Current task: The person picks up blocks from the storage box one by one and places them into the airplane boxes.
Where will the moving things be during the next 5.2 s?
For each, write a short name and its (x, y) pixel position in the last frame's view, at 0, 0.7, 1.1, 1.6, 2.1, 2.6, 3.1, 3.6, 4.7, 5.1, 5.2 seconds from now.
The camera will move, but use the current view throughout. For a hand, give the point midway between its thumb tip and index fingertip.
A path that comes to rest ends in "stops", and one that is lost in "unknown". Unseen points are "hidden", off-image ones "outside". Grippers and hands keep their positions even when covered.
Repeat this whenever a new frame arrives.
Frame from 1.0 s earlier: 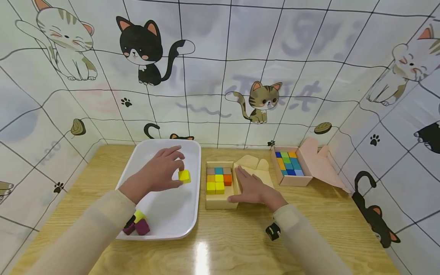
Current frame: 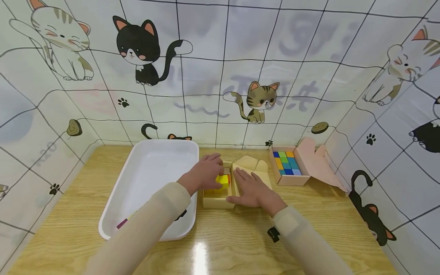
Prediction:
pale yellow-green block: (136, 218) (136, 218) (136, 218) (136, 218) (136, 218) (136, 218) (136, 218) (139, 214) (161, 183) (196, 180) (201, 180)
left hand: (224, 182) (230, 182) (228, 181) (204, 173) (170, 177) (144, 204) (137, 216) (139, 217) (161, 186) (196, 182) (202, 183)

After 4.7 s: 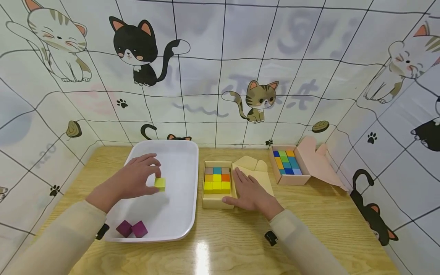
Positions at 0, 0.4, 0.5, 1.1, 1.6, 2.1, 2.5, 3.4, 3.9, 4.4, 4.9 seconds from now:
pale yellow-green block: (159, 184) (195, 180) (200, 181) (209, 187) (210, 191) (210, 192) stops
left hand: (160, 186) (195, 182) (201, 183) (213, 191) (212, 193) (208, 192) (209, 188) (209, 185) (165, 184) (145, 219) (142, 232)

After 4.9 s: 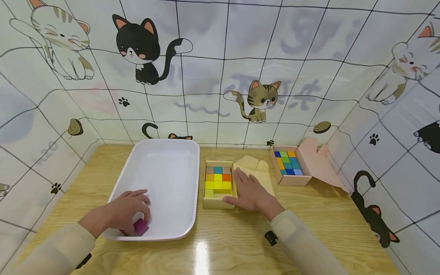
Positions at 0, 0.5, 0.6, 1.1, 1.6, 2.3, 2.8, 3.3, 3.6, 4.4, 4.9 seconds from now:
purple block: (141, 227) (146, 218) (148, 214) (167, 190) (195, 180) (220, 188) (219, 192) stops
left hand: (142, 231) (147, 220) (150, 215) (169, 192) (199, 182) (223, 191) (220, 194) (220, 190) (209, 187) (150, 199) (133, 218)

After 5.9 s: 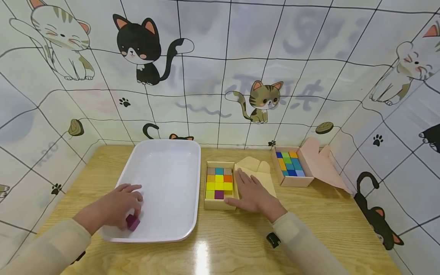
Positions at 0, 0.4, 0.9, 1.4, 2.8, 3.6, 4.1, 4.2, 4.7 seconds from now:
purple block: (133, 222) (140, 209) (166, 188) (204, 180) (230, 191) (231, 192) (232, 193) (232, 193) (231, 198)
left hand: (133, 225) (142, 211) (168, 189) (207, 183) (230, 194) (231, 193) (230, 193) (230, 194) (225, 190)

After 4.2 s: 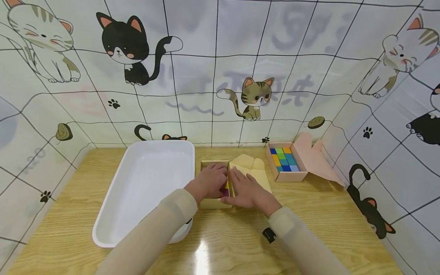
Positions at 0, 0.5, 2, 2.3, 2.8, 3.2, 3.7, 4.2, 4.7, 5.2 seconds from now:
yellow cardboard box with open lid: (224, 185) (224, 185) hidden (223, 187) (229, 195) (232, 193) (233, 197) (243, 199) (266, 197) (281, 197)
left hand: (226, 192) (220, 189) (117, 191) stops

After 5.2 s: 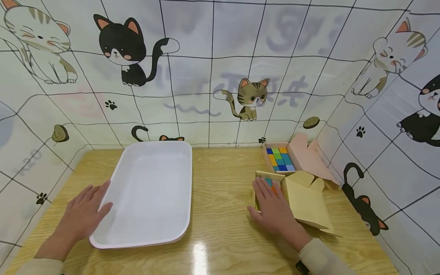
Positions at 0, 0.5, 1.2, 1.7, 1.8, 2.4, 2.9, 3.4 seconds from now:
yellow cardboard box with open lid: (277, 196) (293, 195) (298, 197) (298, 195) (297, 195) (300, 201) (310, 199) hidden

